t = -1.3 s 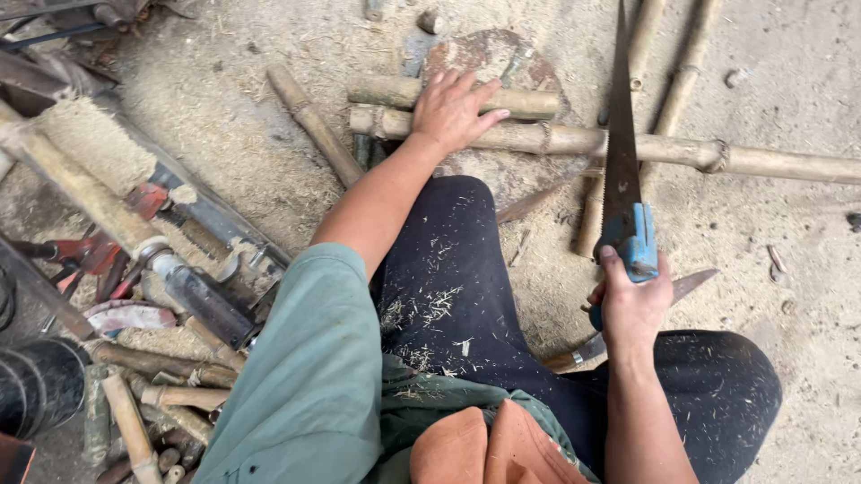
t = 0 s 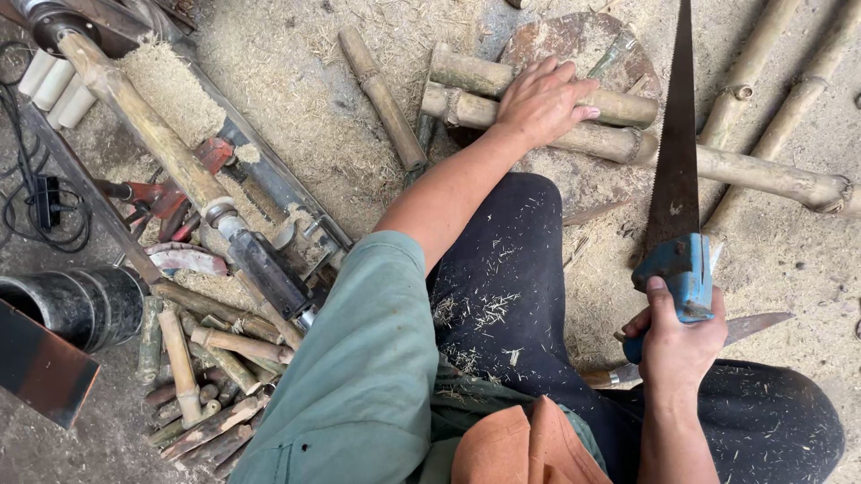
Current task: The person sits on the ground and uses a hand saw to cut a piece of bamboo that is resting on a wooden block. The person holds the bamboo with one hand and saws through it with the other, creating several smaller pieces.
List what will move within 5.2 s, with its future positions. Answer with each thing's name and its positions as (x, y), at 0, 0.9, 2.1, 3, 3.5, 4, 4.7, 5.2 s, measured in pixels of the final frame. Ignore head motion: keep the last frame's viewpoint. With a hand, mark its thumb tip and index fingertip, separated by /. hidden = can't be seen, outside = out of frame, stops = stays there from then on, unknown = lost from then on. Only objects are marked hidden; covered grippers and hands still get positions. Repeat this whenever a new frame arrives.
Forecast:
hand saw with blue handle: (675, 195) (667, 230) (654, 232) (698, 260) (681, 266) (673, 261) (665, 261) (680, 219)
long bamboo pole: (733, 169) (760, 166) (762, 162) (709, 158) (728, 198) (747, 178) (732, 167) (739, 170)
short bamboo piece: (545, 89) (537, 88) (539, 92) (456, 43) stops
left hand: (590, 115)/(598, 79) (592, 116)/(587, 82) (586, 118)/(582, 82) (599, 167)/(607, 134) (590, 192)/(612, 151) (592, 167)/(623, 129) (586, 170)/(595, 130) (587, 173)/(602, 136)
right hand: (654, 280)/(666, 286) (638, 338)/(651, 338) (617, 327)/(634, 327) (650, 353)/(656, 353) (645, 350)/(651, 357) (639, 355)/(653, 360) (638, 360)/(658, 360) (650, 315)/(661, 328)

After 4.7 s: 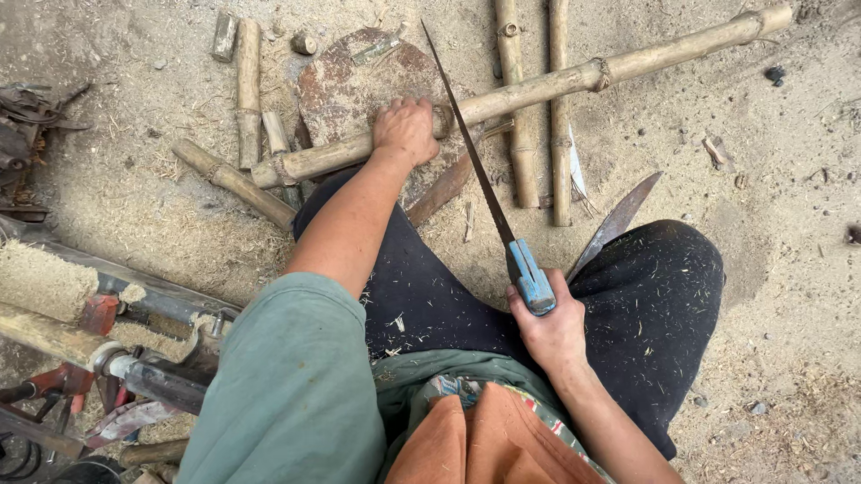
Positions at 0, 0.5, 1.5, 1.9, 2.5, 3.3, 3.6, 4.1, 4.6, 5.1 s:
hand saw with blue handle: (491, 195) (486, 156) (472, 140) (471, 156) (472, 148) (484, 193) (475, 162) (485, 143) (481, 145) (481, 166)
long bamboo pole: (531, 91) (537, 91) (534, 91) (527, 94) (535, 101) (524, 114) (521, 116) (548, 118) (539, 121) (539, 130)
left hand: (426, 149)/(416, 113) (429, 150)/(426, 115) (432, 154)/(426, 120) (434, 161)/(428, 125) (428, 159)/(427, 131) (432, 174)/(426, 137) (424, 170)/(425, 129) (450, 164)/(441, 132) (451, 173)/(436, 146) (457, 181)/(437, 159)
right hand: (510, 285)/(529, 277) (504, 244)/(522, 250) (492, 232)/(512, 235) (493, 247)/(513, 245) (492, 236)/(511, 231) (510, 290)/(527, 286) (498, 246)/(519, 239) (499, 226)/(518, 228) (494, 214)/(514, 220) (497, 231)/(514, 228)

